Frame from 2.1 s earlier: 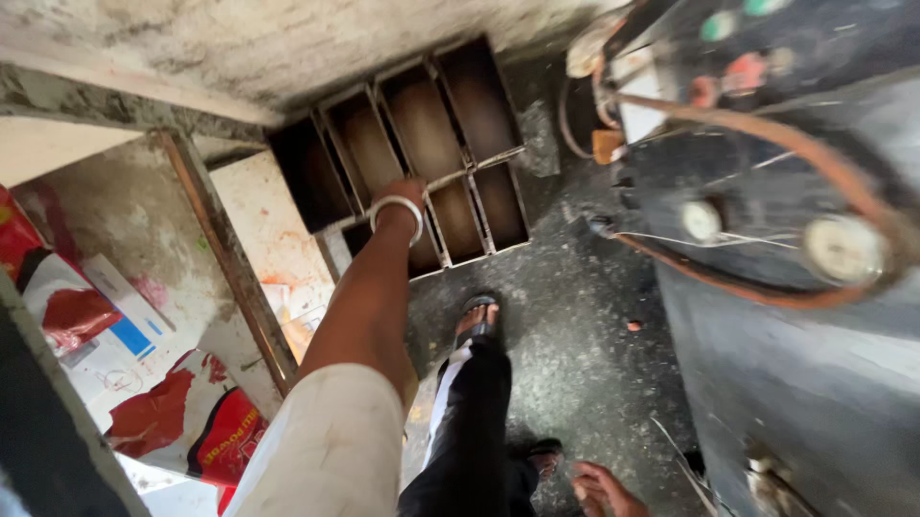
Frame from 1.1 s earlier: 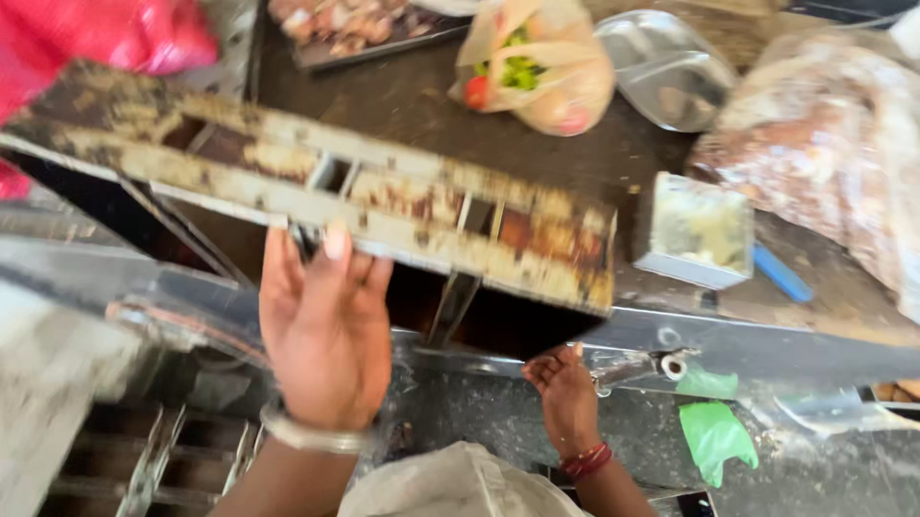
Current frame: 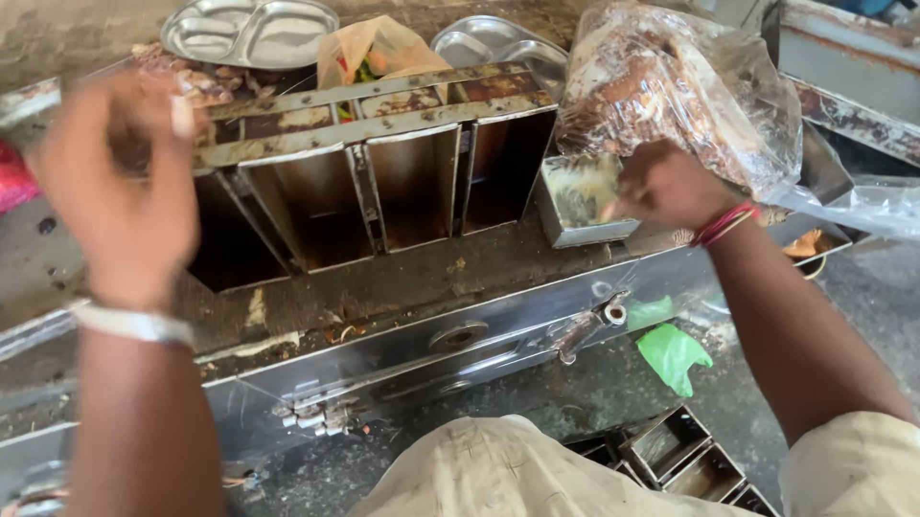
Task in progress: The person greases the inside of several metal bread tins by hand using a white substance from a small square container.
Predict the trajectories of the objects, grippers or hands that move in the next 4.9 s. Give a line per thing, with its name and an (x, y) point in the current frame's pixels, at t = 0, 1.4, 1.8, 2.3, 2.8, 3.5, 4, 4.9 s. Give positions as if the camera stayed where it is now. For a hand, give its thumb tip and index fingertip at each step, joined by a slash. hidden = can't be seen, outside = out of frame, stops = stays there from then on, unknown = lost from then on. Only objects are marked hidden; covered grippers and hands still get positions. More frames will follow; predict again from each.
four-compartment metal bread tin: (356, 175) (402, 179) (402, 168) (405, 177) (399, 174) (382, 183) (370, 179) (358, 183)
left hand: (172, 110)/(172, 112) (259, 126)/(251, 68) (250, 118)/(253, 88) (252, 116)/(261, 106) (250, 121)/(254, 110) (255, 211)/(264, 99) (241, 219)/(247, 119) (229, 214)/(246, 105)
right hand: (610, 210)/(624, 202) (267, 333)/(260, 281) (178, 318)/(200, 267) (166, 311)/(231, 277) (206, 241)/(268, 197) (277, 299)/(334, 299) (326, 223)/(361, 184) (428, 228)/(444, 215)

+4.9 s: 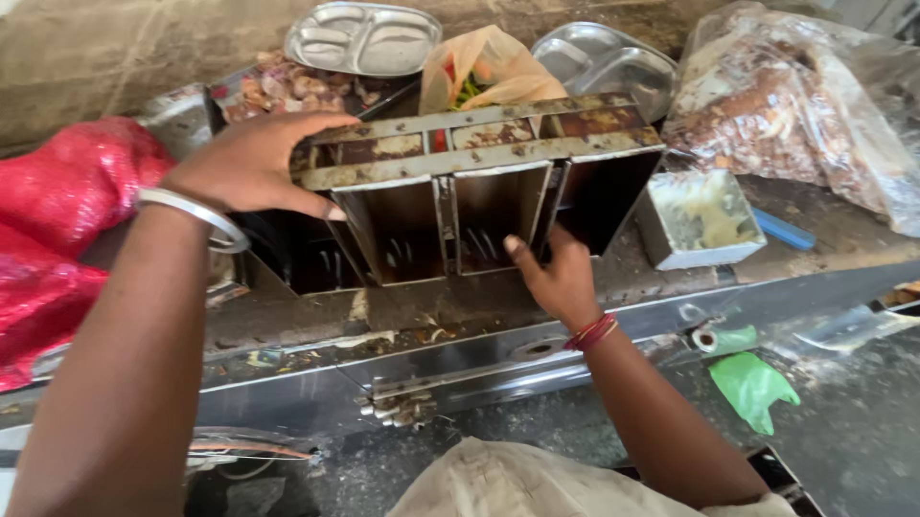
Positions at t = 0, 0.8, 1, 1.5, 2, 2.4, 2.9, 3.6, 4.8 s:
four-compartment metal bread tin: (446, 192) (439, 196) (435, 195) (437, 192) (434, 183) (440, 174) (433, 171) (443, 173) (430, 158)
left hand: (329, 218)/(350, 116) (336, 222)/(348, 120) (336, 220)/(346, 119) (328, 217)/(344, 113) (328, 189)/(343, 101) (330, 194)/(342, 101) (331, 183)/(343, 99) (331, 198)/(324, 101) (337, 187)/(316, 100)
right hand: (510, 241)/(525, 228) (649, 290)/(707, 239) (697, 278)/(718, 246) (697, 255)/(678, 238) (581, 171)/(571, 136) (550, 207)/(540, 182) (583, 168)/(594, 143) (463, 206)/(459, 182) (396, 224)/(383, 194)

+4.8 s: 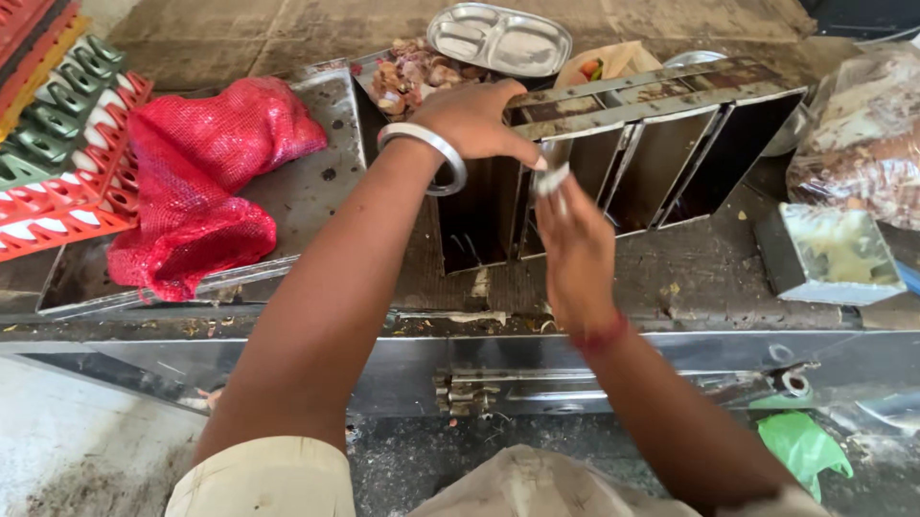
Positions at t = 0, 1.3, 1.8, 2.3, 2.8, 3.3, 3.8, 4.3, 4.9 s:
four-compartment metal bread tin: (618, 158) (633, 165) (593, 39) (563, 173) (660, 179) (643, 163) (631, 164) (612, 166) (601, 167)
left hand: (534, 168)/(522, 87) (475, 191)/(432, 125) outside (891, 217)/(879, 180) (800, 96)/(786, 62) (554, 115)/(511, 110) (551, 103)/(521, 98) (546, 96)/(519, 93) (534, 93)/(512, 79)
right hand: (565, 213)/(558, 183) (738, 351)/(754, 355) (740, 326)/(751, 324) (909, 340)/(908, 354) (839, 278)/(792, 270) (535, 192)/(544, 192) (602, 228)/(601, 209) (640, 184)/(647, 188) (635, 133)/(637, 102)

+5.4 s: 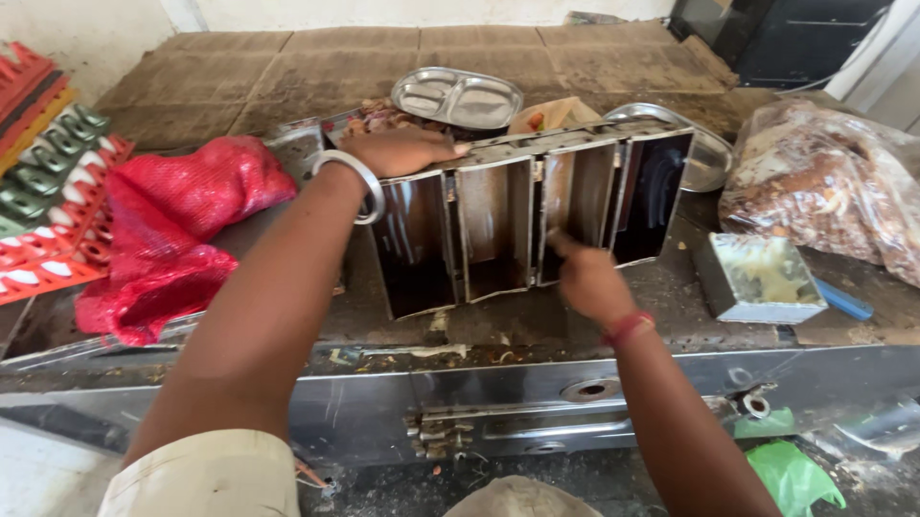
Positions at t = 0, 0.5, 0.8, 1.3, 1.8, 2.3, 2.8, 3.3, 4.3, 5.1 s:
four-compartment metal bread tin: (535, 210) (545, 203) (543, 207) (549, 206) (531, 217) (556, 214) (558, 212) (563, 219) (552, 238) (542, 233)
left hand: (466, 150)/(451, 152) (463, 154)/(441, 171) (461, 156)/(444, 170) (460, 164)/(438, 171) (457, 176)/(437, 167) (473, 182)/(450, 165) (475, 185)/(459, 170) (472, 190)/(462, 174) (467, 192)/(463, 177) (464, 188)/(459, 169)
right hand: (572, 266)/(553, 239) (404, 247)/(400, 224) (416, 287)/(408, 254) (429, 274)/(423, 256) (647, 308)/(658, 312) (410, 339)/(412, 316) (364, 281)/(376, 257) (370, 338)/(417, 338) (433, 326)/(450, 287) (516, 313)/(525, 265)

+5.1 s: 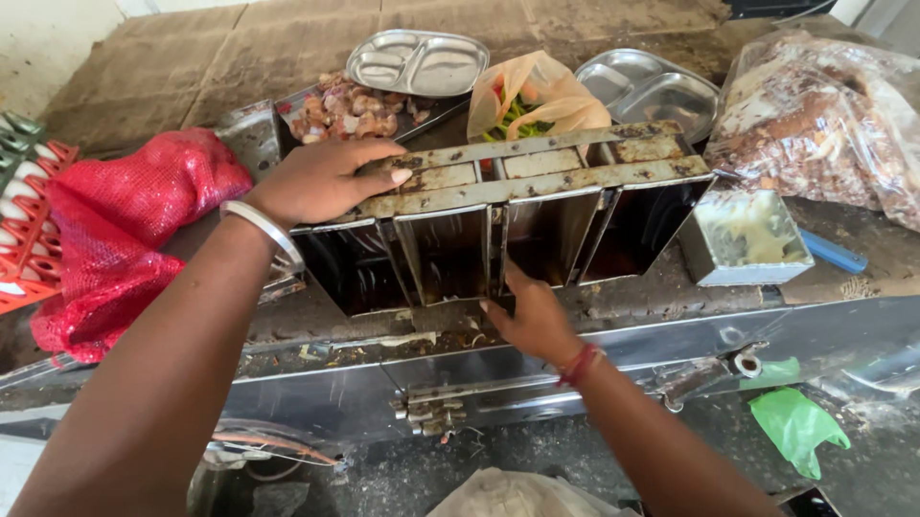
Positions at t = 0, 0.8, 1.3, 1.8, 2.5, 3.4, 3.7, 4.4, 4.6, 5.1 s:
four-compartment metal bread tin: (497, 215) (489, 215) (477, 218) (470, 211) (487, 212) (496, 214) (492, 219) (490, 225) (497, 211) (503, 222)
left hand: (401, 177)/(400, 153) (398, 179)/(392, 151) (383, 185)/(373, 160) (384, 178)/(368, 151) (399, 177)/(389, 148) (398, 182)/(393, 153) (402, 183)/(391, 152) (400, 187)/(398, 151) (410, 194)/(408, 151) (417, 198)/(409, 152)
right hand: (482, 299)/(488, 246) (545, 329)/(569, 326) (579, 295)/(590, 261) (690, 232)/(699, 229) (571, 241)/(582, 235) (676, 268)/(699, 275) (759, 192)/(829, 150) (733, 329)/(750, 363) (727, 269)/(729, 270) (719, 210)/(799, 166)

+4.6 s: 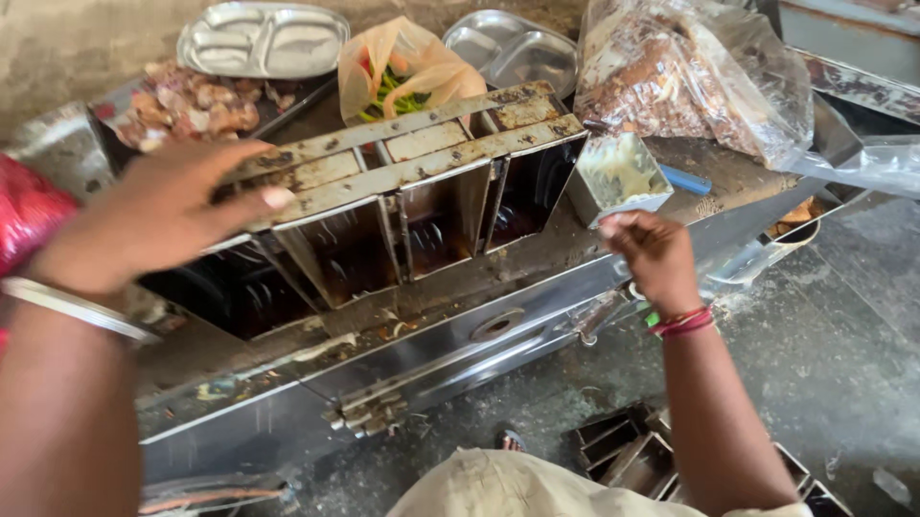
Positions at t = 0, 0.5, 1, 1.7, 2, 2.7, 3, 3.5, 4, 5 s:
four-compartment metal bread tin: (385, 204) (402, 215) (397, 193) (406, 233) (373, 277) (601, 400) (648, 453) (760, 489) (718, 433) (718, 433)
left hand: (277, 202)/(266, 150) (285, 207)/(266, 152) (280, 177)/(245, 128) (402, 297)/(372, 200) (414, 326)/(390, 273) (577, 403)/(563, 405) (645, 435)/(640, 442) outside (622, 473)/(614, 470) outside
right hand: (611, 227)/(613, 228) (597, 173)/(655, 124) (605, 269)/(614, 244) (572, 454)/(533, 459) (587, 483)/(548, 483) outside outside outside outside outside

